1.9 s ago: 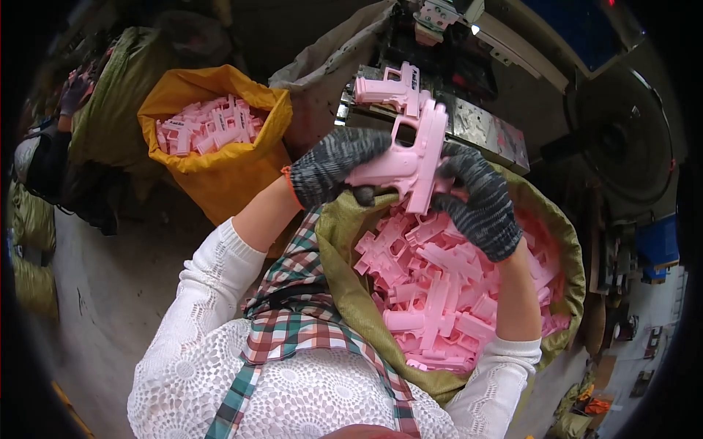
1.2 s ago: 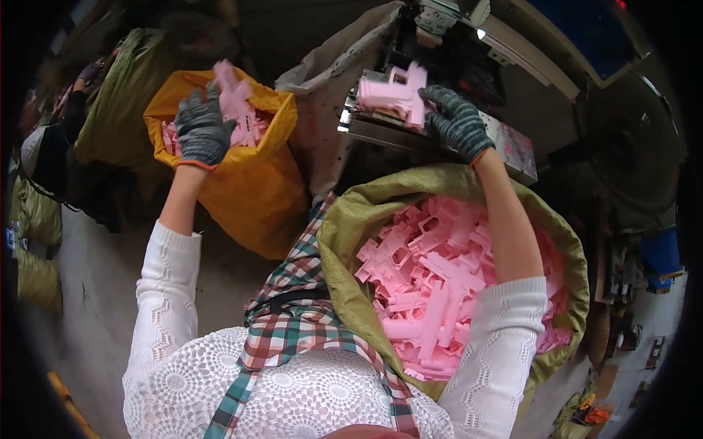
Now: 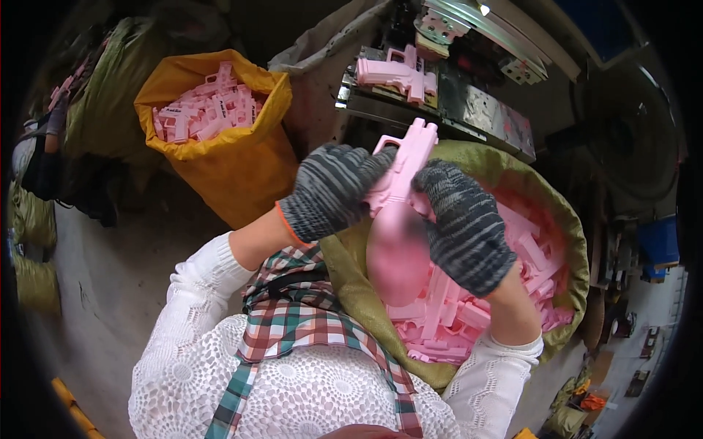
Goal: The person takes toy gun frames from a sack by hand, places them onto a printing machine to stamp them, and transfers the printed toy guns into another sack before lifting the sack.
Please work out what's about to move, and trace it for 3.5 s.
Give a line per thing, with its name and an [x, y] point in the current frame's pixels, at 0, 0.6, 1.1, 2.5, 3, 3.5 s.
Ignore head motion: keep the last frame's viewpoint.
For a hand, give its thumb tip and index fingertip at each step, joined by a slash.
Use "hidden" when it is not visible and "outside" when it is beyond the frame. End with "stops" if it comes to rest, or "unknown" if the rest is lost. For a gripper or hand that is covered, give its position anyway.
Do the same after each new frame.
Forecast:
pink toy gun: [402, 75] [347, 60] hidden hidden hidden hidden
pink toy gun: [400, 178] [427, 96] [399, 70] [404, 72] [238, 69] hidden
pink toy gun: hidden hidden hidden [439, 143] [403, 84] [398, 70]
left hand: [375, 193]/[388, 151] [317, 86]/[308, 54] [348, 186]/[359, 157] [376, 74]/[373, 48] [240, 96]/[220, 59] [355, 258]/[377, 240]
right hand: [423, 216]/[423, 179] [448, 128]/[450, 95] [456, 200]/[451, 187] [468, 171]/[474, 144] [436, 111]/[433, 81] [422, 198]/[416, 167]

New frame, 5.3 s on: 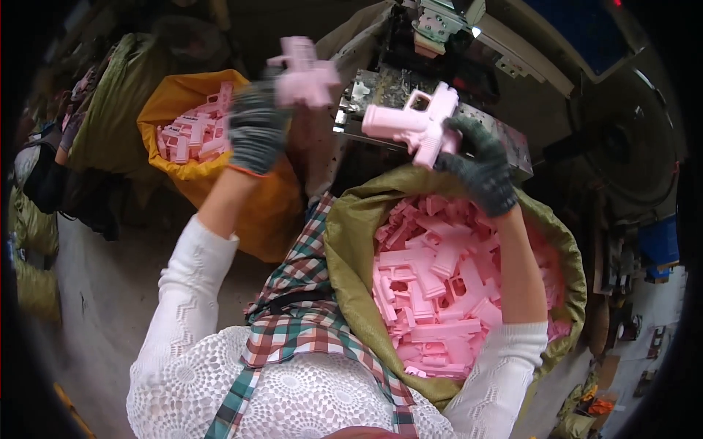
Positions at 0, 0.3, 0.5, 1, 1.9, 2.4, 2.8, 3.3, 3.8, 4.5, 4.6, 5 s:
pink toy gun: [420, 124] [397, 98] [392, 96] [392, 96] [407, 96] hidden hidden hidden hidden hidden hidden hidden
pink toy gun: hidden hidden hidden [391, 220] [437, 145] [397, 99] [391, 97] [391, 97] [391, 97] [391, 86] [368, 98] hidden
pink toy gun: hidden hidden hidden hidden hidden hidden hidden [366, 243] [424, 161] [427, 134] [422, 131] [388, 95]
left hand: [286, 111]/[272, 78] [232, 141]/[215, 104] [323, 190]/[319, 147] [369, 222]/[379, 194] [386, 102]/[385, 74] [220, 150]/[208, 111] [348, 223]/[356, 185] [359, 260]/[367, 234] [345, 173]/[328, 123] [371, 103]/[377, 81] [338, 130]/[341, 103] [236, 158]/[224, 124]
right hand: [438, 154]/[445, 119] [430, 114]/[424, 94] [383, 285]/[380, 255] [421, 232]/[413, 205] [456, 183]/[467, 152] [430, 114]/[426, 92] [390, 305]/[385, 274] [399, 255]/[380, 228] [452, 201]/[462, 168] [450, 180]/[463, 143] [448, 168]/[456, 136] [425, 114]/[423, 93]

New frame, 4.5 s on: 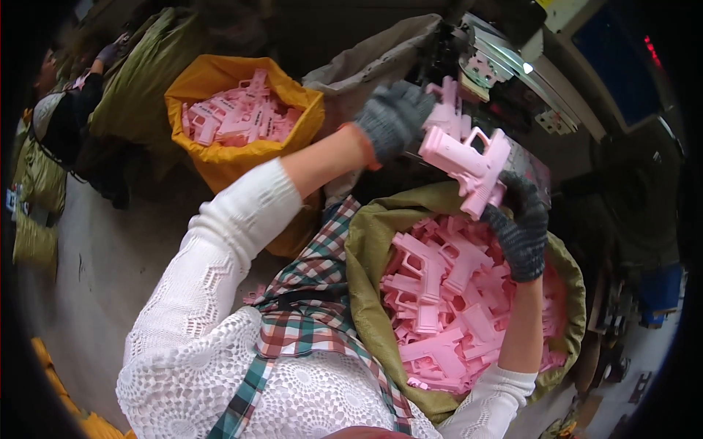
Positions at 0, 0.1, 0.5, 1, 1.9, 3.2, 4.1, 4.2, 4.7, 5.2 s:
pink toy gun: [445, 110] [420, 117] hidden hidden hidden hidden hidden hidden hidden hidden
pink toy gun: [472, 165] [467, 160] [439, 118] [443, 120] [443, 120] hidden hidden hidden hidden hidden
pink toy gun: [424, 260] [424, 260] [424, 260] [404, 264] [466, 199] [443, 118] [443, 118] [443, 118] [454, 124] [281, 88]
pink toy gun: hidden hidden hidden hidden hidden hidden [396, 249] [428, 232] [472, 197] [443, 121]
left hand: [419, 121]/[430, 101] [382, 140]/[390, 115] [273, 148]/[268, 112] [359, 259]/[375, 240] [379, 141]/[385, 118] [365, 241]/[383, 226] [391, 212]/[395, 219] [385, 184]/[391, 177] [434, 134]/[434, 94] [270, 112]/[253, 74]
right hand: [483, 210]/[501, 178] [482, 198]/[495, 169] [469, 142]/[470, 121] [408, 272]/[413, 244] [485, 232]/[499, 199] [431, 271]/[437, 249] [424, 276]/[422, 251] [449, 261]/[460, 229] [482, 231]/[499, 199] [459, 155]/[462, 123]

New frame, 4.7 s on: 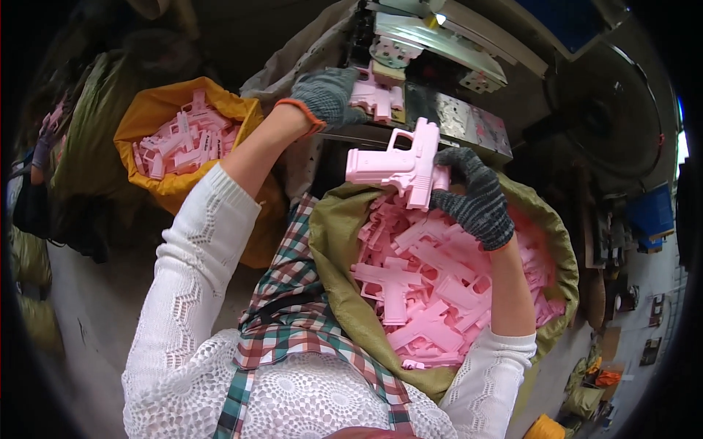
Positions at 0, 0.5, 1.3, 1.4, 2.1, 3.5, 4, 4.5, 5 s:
pink toy gun: [379, 97] [203, 111] hidden hidden hidden hidden hidden hidden hidden
pink toy gun: [406, 165] [364, 97] [364, 99] [364, 99] [364, 99] hidden hidden hidden hidden
pink toy gun: hidden hidden [400, 221] [392, 218] [387, 193] [363, 97] [363, 97] [363, 97] [380, 94]
pink toy gun: [390, 285] [390, 285] [390, 285] [390, 285] [390, 285] [379, 293] [338, 231] [396, 173] [406, 151]
left hand: [361, 112]/[353, 74] [201, 137]/[175, 106] [359, 248]/[363, 208] [365, 247]/[368, 206] [308, 154]/[305, 133] [319, 242]/[329, 220] [325, 231]/[332, 218] [314, 147]/[309, 121] [358, 108]/[355, 73]
right hand: [432, 196]/[440, 159] [392, 126]/[387, 94] [401, 226]/[401, 191] [387, 227]/[390, 188] [420, 232]/[422, 197] [384, 288]/[378, 263] [380, 252]/[367, 234] [431, 204]/[434, 168] [432, 184]/[439, 153]

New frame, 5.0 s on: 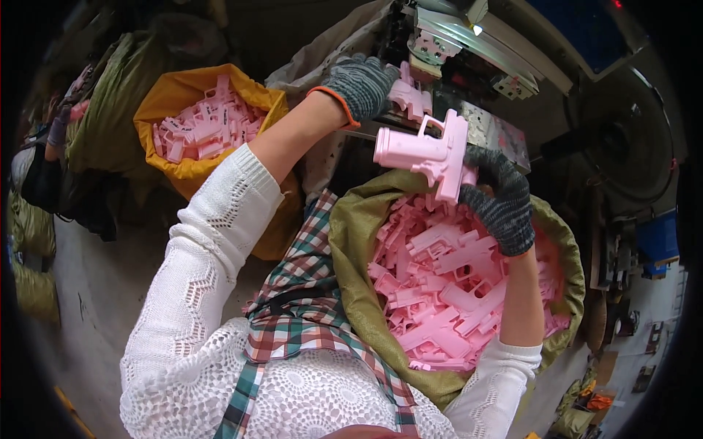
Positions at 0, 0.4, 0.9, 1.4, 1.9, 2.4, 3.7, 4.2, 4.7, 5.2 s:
pink toy gun: [409, 95] [228, 102] hidden hidden hidden hidden hidden hidden hidden hidden
pink toy gun: [433, 154] [394, 95] [382, 94] stops
green sack of toy guns: [457, 281] [457, 281] [457, 284] [457, 284] [467, 278] [503, 293] [527, 228] stops
yellow sack of toy guns: [211, 136] [211, 136] [211, 136] [211, 136] [211, 136] [211, 136] [211, 136] [211, 136] [237, 130] [309, 145]
left hand: [386, 108]/[385, 73] [233, 127]/[213, 89] [370, 245]/[362, 224] [373, 245]/[372, 236] [383, 237]/[382, 226] [452, 204]/[456, 193] [261, 293]/[260, 290] [220, 236]/[201, 233] [185, 177]/[190, 178] [266, 166]/[264, 167]
right hand: [455, 188]/[464, 158] [424, 118]/[420, 96] [531, 248]/[546, 207] [556, 286]/[572, 263] [568, 282]/[578, 274] [598, 311]/[601, 306] [419, 260]/[391, 240] [366, 300]/[350, 286] [313, 193]/[305, 185] [383, 188]/[382, 175]

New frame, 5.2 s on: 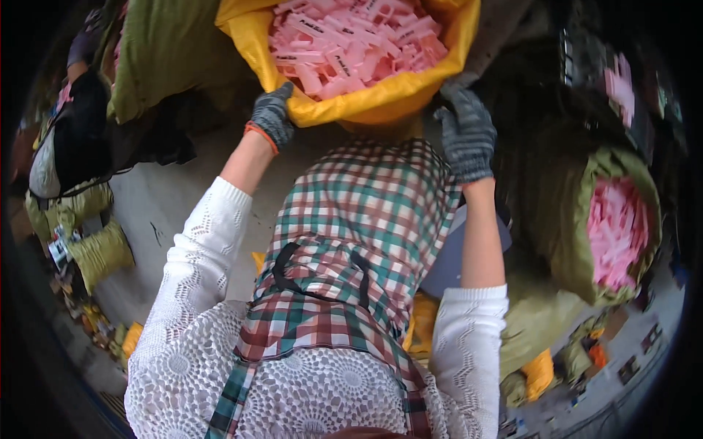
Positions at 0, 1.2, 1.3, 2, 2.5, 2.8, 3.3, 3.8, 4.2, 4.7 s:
pink toy gun: hidden [367, 184] [363, 181] [411, 227] [568, 190] hidden hidden hidden hidden hidden
yellow sack of toy guns: [354, 53] [361, 20] [361, 20] [361, 20] [361, 20] [365, 23] [363, 28] [361, 45] [364, 20] [364, 28]
left hand: [291, 81]/[292, 82] [325, 201]/[323, 196] [336, 188]/[335, 189] [385, 209]/[387, 198] [469, 140]/[475, 106] [324, 50]/[296, 33] [296, 54]/[293, 56] [283, 57]/[284, 61] [250, 12]/[247, 15] [257, 45]/[254, 46]
right hand: [448, 112]/[448, 94] [377, 193]/[384, 196] [366, 190]/[373, 189] [416, 256]/[432, 234] [566, 238]/[579, 226] [633, 214]/[641, 210] outside outside outside outside

